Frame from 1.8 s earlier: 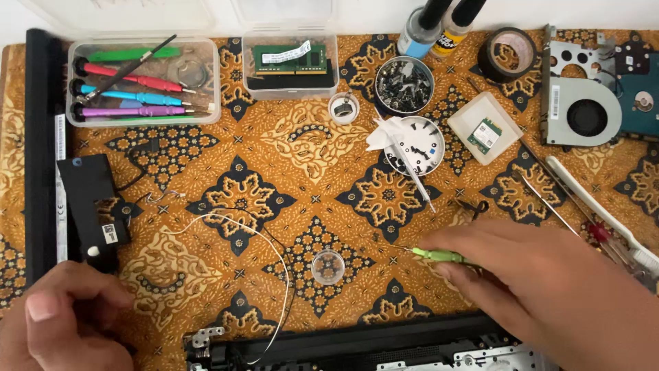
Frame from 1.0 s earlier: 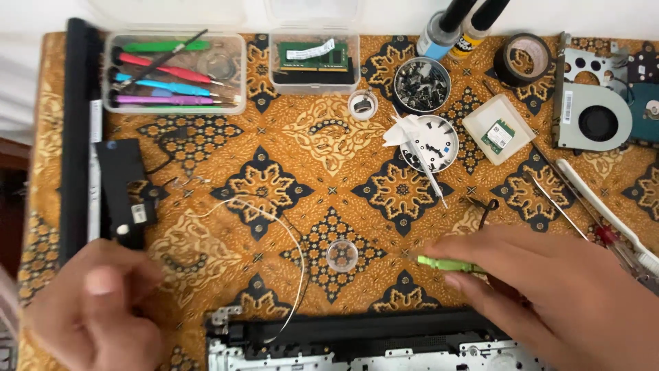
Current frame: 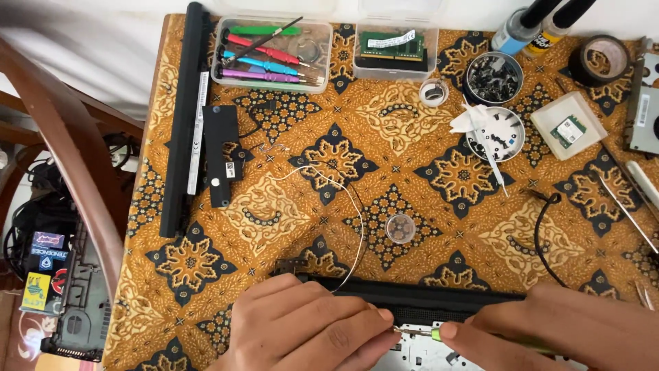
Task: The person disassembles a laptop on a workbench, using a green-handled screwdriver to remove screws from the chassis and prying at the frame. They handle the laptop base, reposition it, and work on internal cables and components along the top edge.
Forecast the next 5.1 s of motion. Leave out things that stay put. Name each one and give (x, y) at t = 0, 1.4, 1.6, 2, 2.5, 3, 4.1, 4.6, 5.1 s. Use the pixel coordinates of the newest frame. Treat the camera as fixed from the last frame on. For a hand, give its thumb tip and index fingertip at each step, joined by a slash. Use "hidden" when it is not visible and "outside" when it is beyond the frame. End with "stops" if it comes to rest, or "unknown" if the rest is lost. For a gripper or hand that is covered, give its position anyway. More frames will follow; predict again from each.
green-handled precision screwdriver: (445, 335) outside outside outside outside outside outside outside outside
left hand: (403, 334)/(390, 312) (623, 367)/(600, 368) (651, 341)/(623, 339) (615, 329)/(632, 319) (546, 346)/(529, 305) (530, 351)/(510, 305) (532, 339)/(520, 307) (520, 333)/(509, 303) (527, 330)/(510, 301)
right hand: outside/(442, 328) outside outside outside outside/(647, 328) outside outside outside outside

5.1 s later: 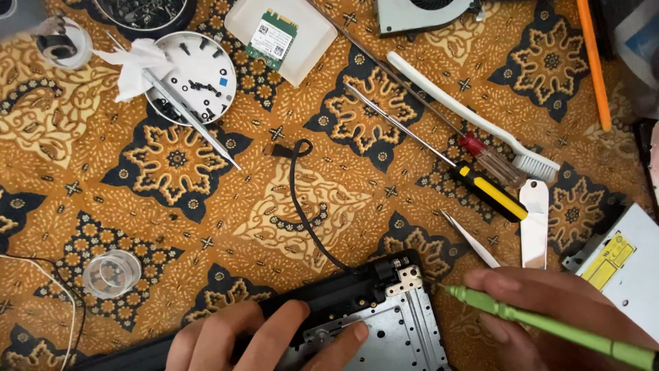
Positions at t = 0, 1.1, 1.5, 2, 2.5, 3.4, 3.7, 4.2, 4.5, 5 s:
green-handled precision screwdriver: (546, 325) (519, 332) (514, 361) (516, 333) (562, 351) (458, 238) (455, 222) (458, 231) (458, 248) (430, 203)
left hand: (347, 324)/(315, 302) (302, 367)/(362, 347) (320, 366)/(363, 350) (310, 370)/(363, 348) (307, 370)/(357, 355) outside/(353, 367) outside outside outside outside
right hand: (493, 329)/(490, 277) (488, 332)/(572, 365) (471, 338)/outside (469, 327)/outside (498, 335)/outside (420, 283)/(421, 262) (426, 278)/(423, 263) (416, 285)/(432, 270) (420, 294)/(430, 280) (417, 260)/(431, 254)

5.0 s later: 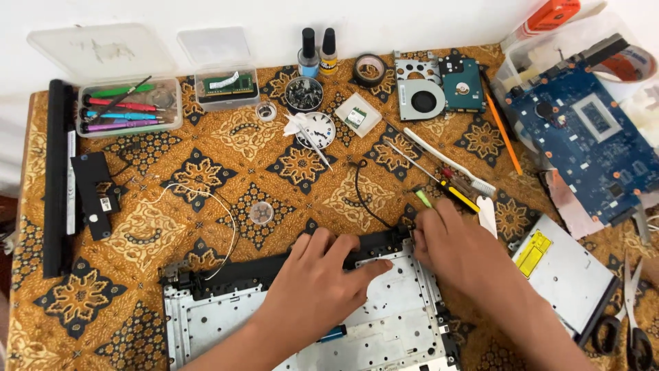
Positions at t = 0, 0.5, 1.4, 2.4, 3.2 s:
green-handled precision screwdriver: (424, 199) (433, 195) (465, 207) (460, 220) (493, 321)
left hand: (361, 278)/(388, 266) (361, 280)/(387, 268) (362, 278)/(389, 259) (381, 267)/(353, 253) (387, 274)/(364, 219)
right hand: (418, 234)/(426, 229) (425, 231)/(430, 222) (445, 236)/(439, 213) (431, 234)/(422, 220) (452, 336)/(457, 310)

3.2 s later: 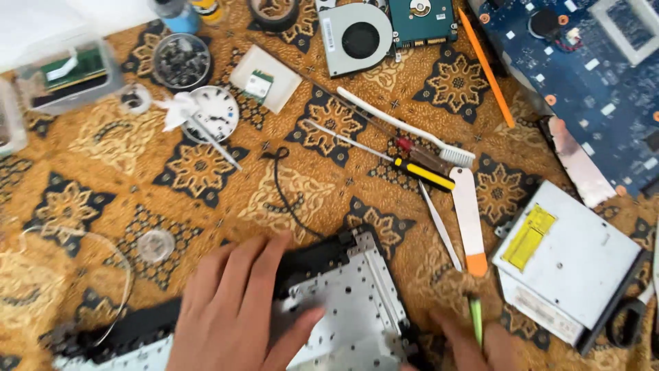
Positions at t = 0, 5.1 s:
green-handled precision screwdriver: (476, 322) outside
black laptop chassis with silver metal plate: (252, 335) outside
right hand: (427, 343)/(434, 310) outside

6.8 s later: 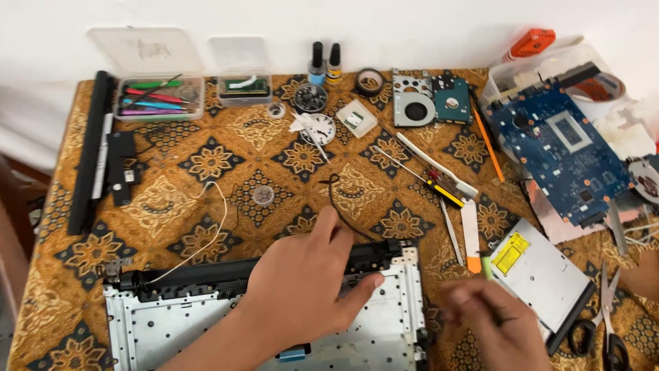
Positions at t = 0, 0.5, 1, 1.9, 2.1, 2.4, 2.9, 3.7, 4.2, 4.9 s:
green-handled precision screwdriver: (487, 271) (449, 232) (470, 215) (441, 243) (442, 250) (437, 248) (444, 243) (445, 241) (440, 240) (409, 271)
left hand: (382, 279)/(343, 252) (372, 266)/(339, 251) (369, 270)/(343, 235) (343, 284)/(338, 251) (342, 284)/(336, 253) (341, 277)/(335, 254) (340, 287)/(332, 262) (344, 263)/(335, 250) (343, 267)/(336, 254) (342, 261)/(337, 245)
right hand: (456, 295)/(443, 286) (421, 269)/(416, 245) (438, 235)/(438, 218) (396, 256)/(398, 240) (399, 255)/(400, 243) (394, 252)/(396, 240) (395, 251)/(399, 238) (397, 252)/(399, 239) (392, 247)/(391, 238) (379, 255)/(390, 262)

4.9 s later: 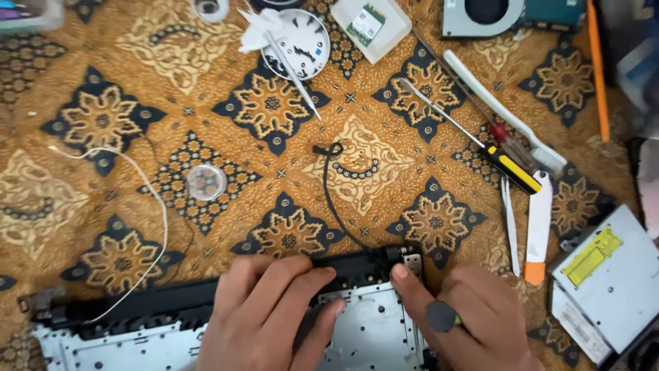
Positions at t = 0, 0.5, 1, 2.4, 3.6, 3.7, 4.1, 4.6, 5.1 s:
green-handled precision screwdriver: (448, 321) (506, 303) (566, 275) (461, 335) (457, 325) (461, 334) (477, 303) hidden hidden
left hand: (340, 304)/(332, 271) (341, 311)/(331, 279) (335, 315)/(335, 285) (331, 319)/(333, 295) (333, 304)/(298, 298) (332, 306)/(297, 299) (328, 307)/(297, 297) (326, 307)/(299, 294) (322, 309)/(299, 296)
right hand: (399, 281)/(416, 298) (426, 293)/(429, 278) (516, 262)/(476, 255) (432, 298)/outside (435, 311)/outside (436, 322)/outside (434, 310)/(438, 281) outside/(493, 258) (486, 267)/(459, 287)

